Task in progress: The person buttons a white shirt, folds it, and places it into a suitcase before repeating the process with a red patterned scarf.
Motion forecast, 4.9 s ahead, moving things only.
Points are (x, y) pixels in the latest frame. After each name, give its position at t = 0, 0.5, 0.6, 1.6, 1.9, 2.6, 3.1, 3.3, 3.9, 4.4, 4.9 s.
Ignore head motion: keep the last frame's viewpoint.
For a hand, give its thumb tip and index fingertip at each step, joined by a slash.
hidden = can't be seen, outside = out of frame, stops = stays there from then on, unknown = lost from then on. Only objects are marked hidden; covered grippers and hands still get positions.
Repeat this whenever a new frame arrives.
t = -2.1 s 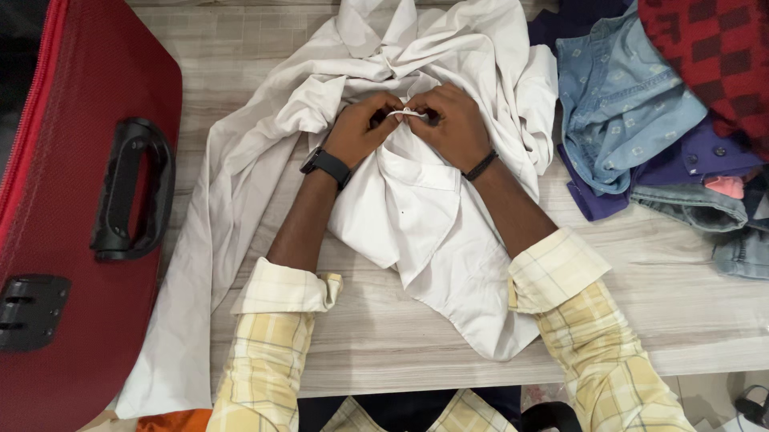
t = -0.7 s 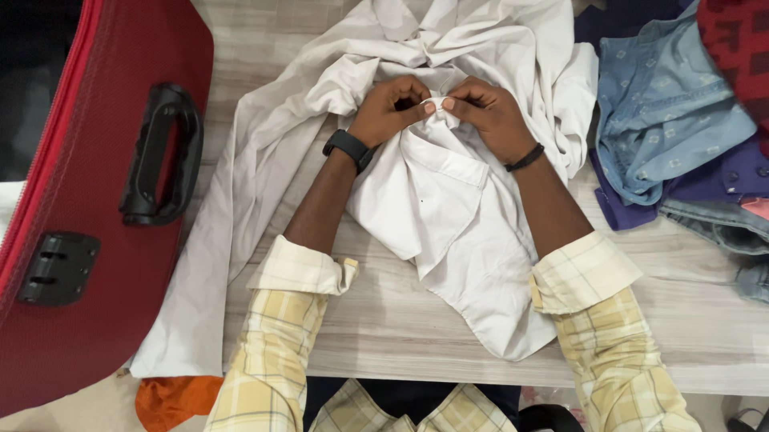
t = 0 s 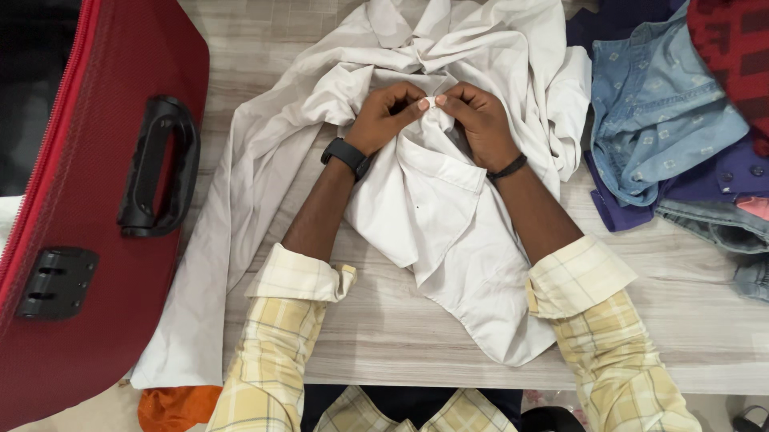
left hand: (427, 106)/(424, 107) (434, 106)/(431, 104) (433, 107)/(430, 104) (424, 106)/(423, 102) (422, 100)/(423, 100) (438, 123)/(435, 114) (436, 127)/(429, 114) (427, 114)/(426, 113) (418, 103)/(420, 113) (424, 105)/(424, 116) (422, 109)/(419, 122)
right hand: (442, 100)/(440, 107) (448, 96)/(441, 101) (447, 95)/(440, 102) (430, 108)/(430, 103) (432, 111)/(431, 101) (438, 107)/(447, 107) (444, 106)/(438, 114) (442, 105)/(435, 111) (429, 119)/(429, 109) (434, 116)/(431, 107) (431, 121)/(434, 109)

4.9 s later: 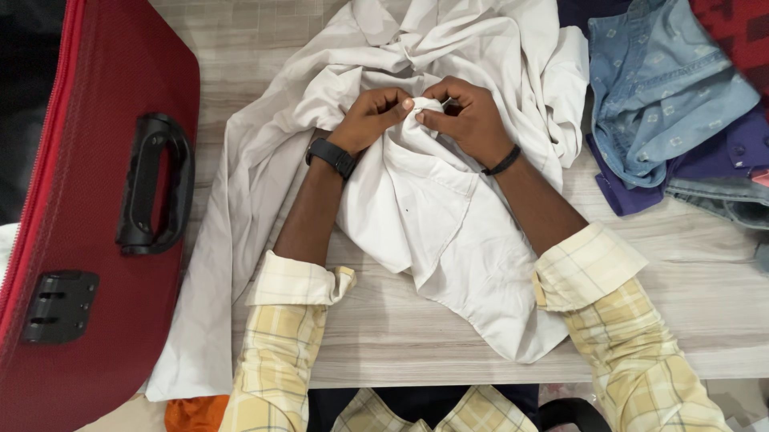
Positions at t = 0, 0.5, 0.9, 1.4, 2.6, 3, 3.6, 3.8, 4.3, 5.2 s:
white button-up shirt: (419, 158) (423, 157) (428, 162) (422, 152) (423, 148) (423, 143) (415, 150) (414, 153) (414, 154) (409, 156)
left hand: (411, 104)/(410, 117) (421, 103)/(418, 106) (428, 111)/(426, 116) (411, 89)/(413, 95) (396, 129)/(396, 126) (402, 125)/(400, 117) (402, 108)/(397, 102) (400, 103)/(401, 98) (395, 95)/(397, 91) (395, 99)/(393, 93)
right hand: (421, 117)/(423, 104) (437, 112)/(433, 107) (443, 112)/(437, 110) (429, 98)/(445, 88) (442, 136)/(426, 112) (421, 116)/(428, 108) (429, 116)/(430, 104) (414, 116)/(405, 118) (407, 132)/(399, 117) (413, 127)/(401, 120)

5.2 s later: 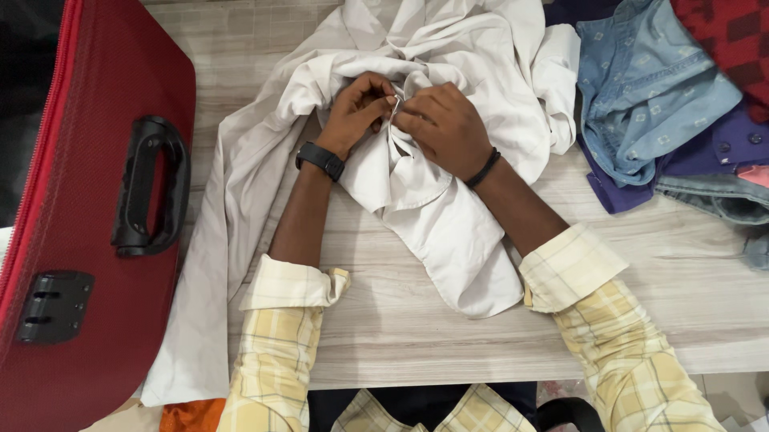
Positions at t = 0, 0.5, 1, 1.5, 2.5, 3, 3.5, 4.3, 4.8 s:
white button-up shirt: (406, 156) (407, 151) (408, 147) (410, 147) (420, 146) (422, 152) (416, 154) (413, 149) (412, 149)
left hand: (392, 100)/(390, 94) (394, 109)/(398, 84) (389, 98)/(386, 65) (395, 101)/(395, 70) (386, 95)/(414, 55) (402, 110)/(413, 60) (405, 108)/(396, 52) (400, 95)/(399, 87) (406, 96)/(403, 90)
right hand: (409, 127)/(398, 119) (418, 112)/(411, 105) (436, 103)/(425, 95) (425, 104)/(421, 99) (428, 98)/(418, 88) (430, 105)/(421, 91) (430, 114)/(421, 104) (421, 112)/(414, 103) (423, 105)/(418, 93)

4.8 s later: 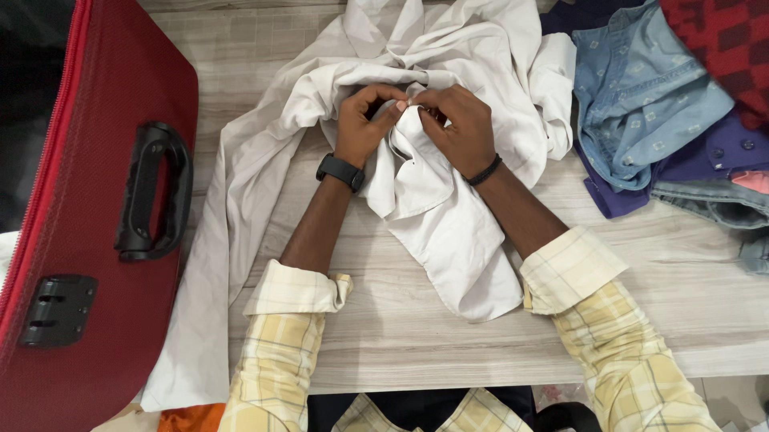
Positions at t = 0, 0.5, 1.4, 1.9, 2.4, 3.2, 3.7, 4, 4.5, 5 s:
white button-up shirt: (411, 156) (413, 157) (419, 157) (424, 159) (426, 159) (430, 158) (426, 153) (430, 154) (420, 160) (403, 218)
left hand: (405, 105)/(402, 99) (411, 111)/(407, 102) (410, 114)/(409, 106) (416, 116)/(407, 109) (414, 105)/(409, 102) (426, 116)/(422, 111) (422, 116)/(417, 102) (397, 148)/(391, 128) (352, 278)/(361, 261) outside/(362, 417)
right hand: (421, 113)/(416, 102) (419, 117)/(421, 105) (417, 117)/(422, 108) (424, 115)/(419, 104) (429, 110)/(422, 103) (435, 102)/(431, 110) (432, 99)/(426, 105) (457, 74)/(453, 78) (437, 244)/(452, 194) outside/(486, 416)

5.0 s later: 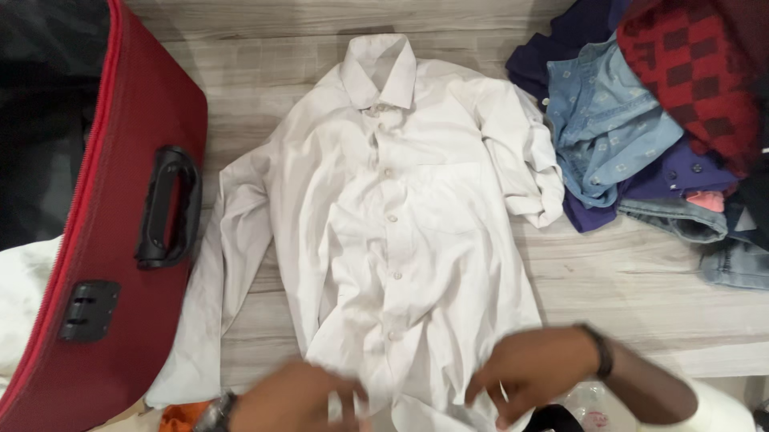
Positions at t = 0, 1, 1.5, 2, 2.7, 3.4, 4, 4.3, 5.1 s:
white button-up shirt: (396, 222) (382, 207) (388, 183) (396, 197) (403, 215) (408, 216) (420, 217) (428, 219) (427, 225)
left hand: (347, 420)/(357, 404) (329, 145)/(320, 113) (486, 167)/(480, 134) (371, 84)/(379, 80) (447, 196)/(450, 144) (468, 412)/(482, 403) (342, 229)/(345, 201) (370, 156)/(357, 121) (282, 276)/(254, 237)
right hand: (501, 422)/(470, 402) (514, 118)/(533, 93) (524, 97)/(528, 66) (521, 283)/(498, 277) (511, 77)/(536, 71) (427, 133)/(456, 102) (352, 239)/(349, 194) (355, 228)/(358, 181) (380, 170)/(381, 151)

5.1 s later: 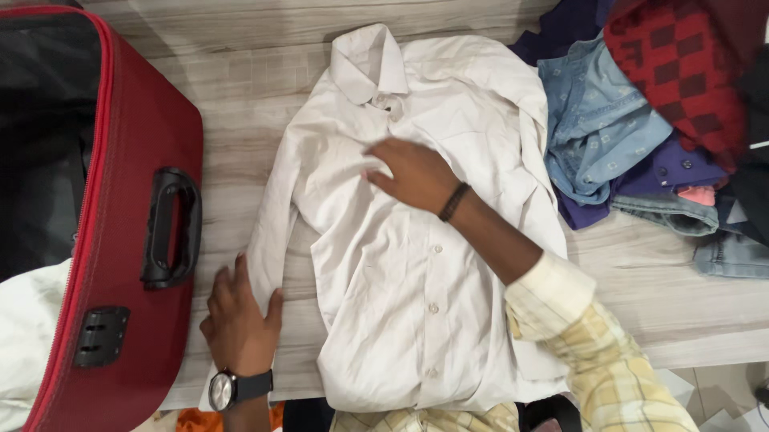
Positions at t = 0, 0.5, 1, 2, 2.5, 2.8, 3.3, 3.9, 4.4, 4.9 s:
white button-up shirt: (421, 228) (426, 227) (425, 228) (405, 217) (405, 219) (409, 216) (405, 215) (401, 220) (407, 224) (403, 220)
left hand: (277, 291)/(246, 254) (347, 309)/(337, 275) (327, 220)/(337, 207) (231, 160)/(250, 144) (227, 170)/(242, 147) (271, 209)/(267, 195) (310, 170)/(284, 126) (362, 192)/(361, 157) (335, 185)/(335, 174) (222, 172)/(247, 162)
right hand: (368, 177)/(369, 155) (336, 170)/(328, 136) (361, 156)/(357, 162) (312, 227)/(339, 211) (339, 205)/(349, 167) (338, 162)/(323, 111) (313, 277)/(335, 238) (315, 326)/(273, 282) (323, 145)/(341, 150) (336, 146)/(332, 146)

